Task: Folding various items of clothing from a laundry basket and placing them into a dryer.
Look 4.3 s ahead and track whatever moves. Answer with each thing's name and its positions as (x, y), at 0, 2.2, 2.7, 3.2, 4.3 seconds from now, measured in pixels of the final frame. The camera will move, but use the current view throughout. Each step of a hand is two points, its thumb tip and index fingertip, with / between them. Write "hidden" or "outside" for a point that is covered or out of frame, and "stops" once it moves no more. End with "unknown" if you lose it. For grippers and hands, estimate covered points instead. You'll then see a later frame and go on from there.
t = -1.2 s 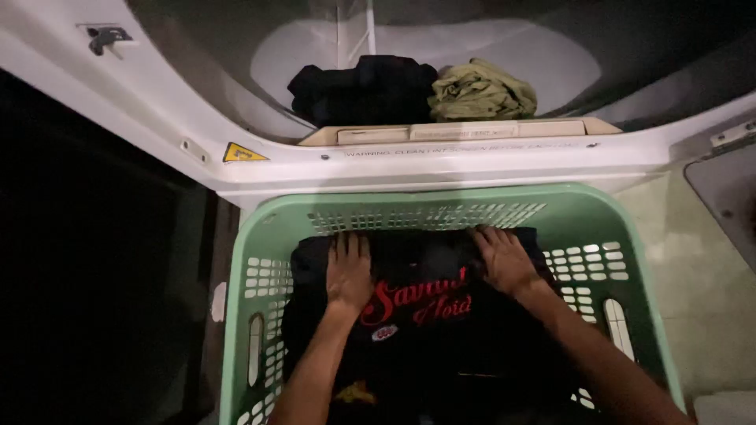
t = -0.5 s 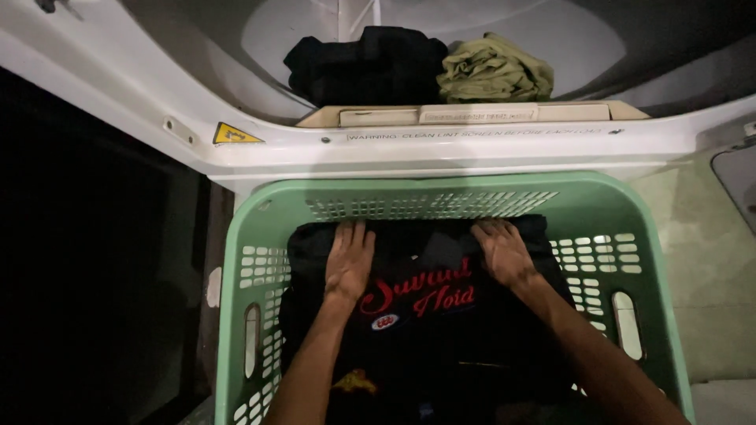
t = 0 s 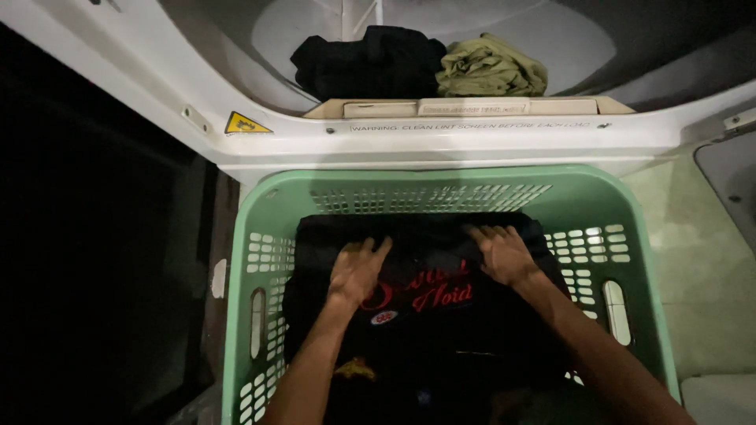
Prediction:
black T-shirt with red lettering: (419, 301) (425, 330) (431, 325) (430, 311) (434, 325)
left hand: (362, 261)/(390, 239) (345, 322)/(360, 307) (382, 338)/(376, 304) (418, 330)/(381, 298) (410, 328)/(429, 301)
right hand: (482, 263)/(472, 230) (498, 339)/(471, 302) (481, 325)/(478, 280) (467, 329)/(463, 292) (458, 362)/(442, 284)

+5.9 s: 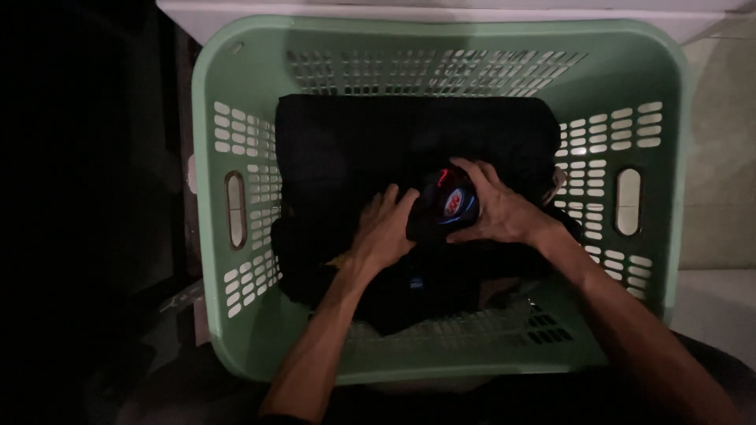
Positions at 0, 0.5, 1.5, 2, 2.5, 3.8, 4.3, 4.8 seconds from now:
black T-shirt with red lettering: (437, 205) (428, 227) (425, 230) (426, 229) (431, 212) outside outside outside
left hand: (410, 242)/(416, 188) (415, 258)/(414, 207) (393, 256)/(408, 199) (394, 255)/(409, 202) (405, 237)/(411, 181) outside outside outside
right hand: (446, 241)/(454, 158) (445, 238)/(434, 182) (466, 232)/(443, 194) (456, 227)/(439, 194) (468, 225)/(452, 181) outside outside outside

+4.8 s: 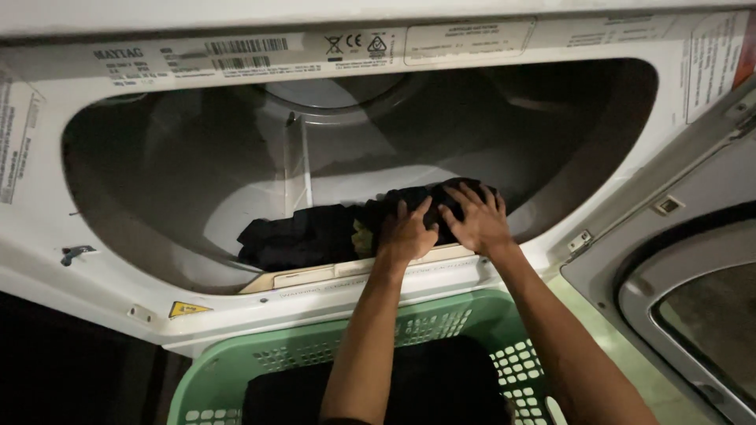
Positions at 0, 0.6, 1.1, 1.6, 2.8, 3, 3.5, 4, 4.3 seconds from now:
black T-shirt with red lettering: (437, 213) (439, 215) (436, 214) (435, 212) (431, 209) (431, 209) (432, 237) stops
left hand: (437, 224)/(428, 197) (445, 225)/(419, 200) (437, 233)/(414, 207) (443, 226)/(412, 195) (441, 222)/(415, 190) (440, 221)/(414, 190) (426, 237)/(413, 214) (387, 369)/(391, 333) outside/(362, 407)
right hand: (441, 209)/(447, 190) (448, 214)/(455, 190) (451, 218)/(452, 199) (446, 218)/(453, 188) (447, 215)/(447, 184) (446, 216)/(446, 184) (444, 231)/(443, 202) (440, 348)/(429, 325) (421, 424)/(419, 404)

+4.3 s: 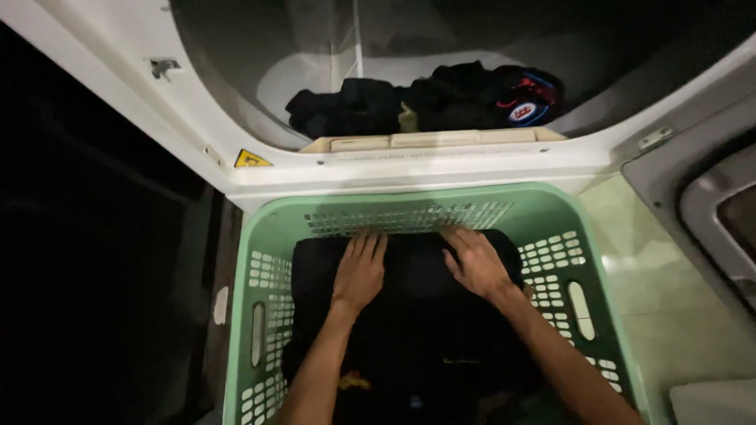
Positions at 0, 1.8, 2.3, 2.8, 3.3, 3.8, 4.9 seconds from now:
black T-shirt with yellow lettering: (413, 319) (401, 348) (402, 389) (405, 387) (402, 376) (400, 376) (395, 367)
left hand: (380, 263)/(384, 235) (365, 319)/(372, 301) (367, 378)/(381, 356) outside/(380, 404) outside/(383, 403) outside/(376, 401) (365, 365)/(351, 349)
right hand: (441, 250)/(440, 234) (452, 285)/(441, 263) (452, 359)/(438, 337) (464, 419)/(443, 391) outside/(445, 400) outside/(435, 390) (434, 391)/(433, 353)

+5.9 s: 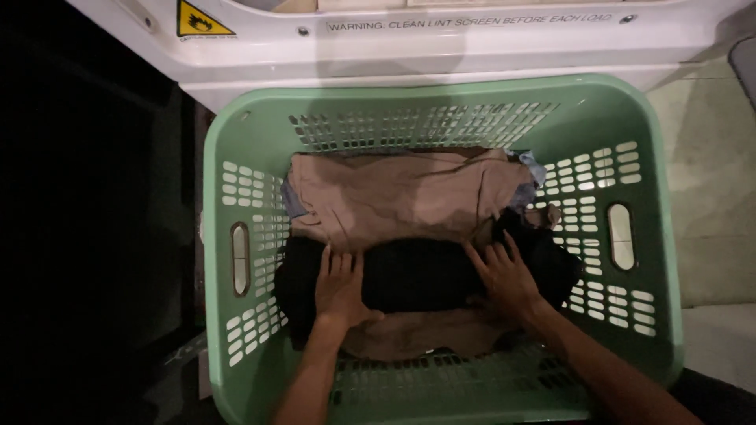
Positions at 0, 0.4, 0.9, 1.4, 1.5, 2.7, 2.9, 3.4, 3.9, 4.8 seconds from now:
black T-shirt with yellow lettering: (419, 275) (420, 273) (421, 234) (419, 235) (418, 233) (413, 247) (413, 248) (415, 245) (413, 240) (411, 258)
left hand: (382, 317)/(359, 251) (379, 294)/(361, 254) (379, 261)/(350, 230) (362, 263)/(347, 232) (365, 260)/(348, 235) (405, 283)/(375, 226) (401, 281)/(373, 228) (405, 282)/(385, 232) (396, 269)/(377, 223) (405, 296)/(393, 228)
right hand: (488, 277)/(466, 242) (485, 285)/(467, 243) (478, 255)/(479, 206) (482, 240)/(479, 218) (473, 241)/(478, 212) (434, 262)/(444, 242) (431, 266)/(446, 232) (446, 276)/(449, 227) (425, 266)/(447, 239) (451, 255)/(425, 219)

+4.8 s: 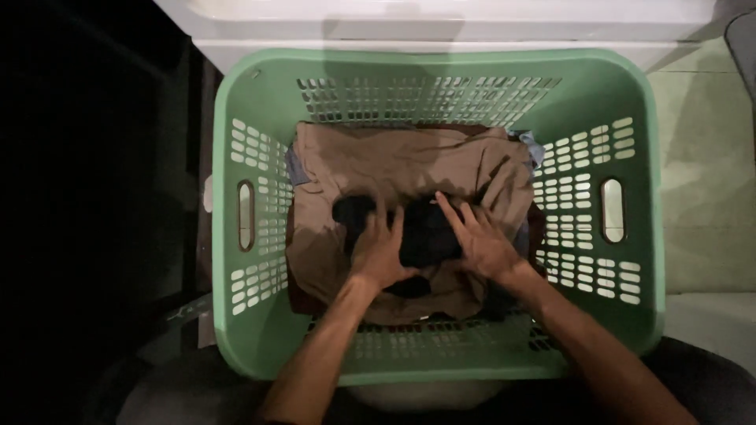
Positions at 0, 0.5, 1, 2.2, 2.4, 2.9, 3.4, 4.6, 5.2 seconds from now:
black T-shirt with yellow lettering: (416, 234) (412, 240) (404, 239) (403, 238) (403, 237) (404, 238) (413, 207) outside outside
left hand: (408, 272)/(399, 205) (391, 276)/(394, 215) (367, 259)/(387, 210) (372, 263)/(387, 213) (370, 258)/(389, 211) (371, 261)/(387, 211) (383, 231)/(389, 172) outside outside
right hand: (456, 232)/(432, 195) (427, 261)/(435, 207) (433, 264)/(432, 220) (444, 242)/(416, 206) (442, 241)/(417, 206) (444, 241)/(418, 207) (448, 236)/(439, 172) outside outside

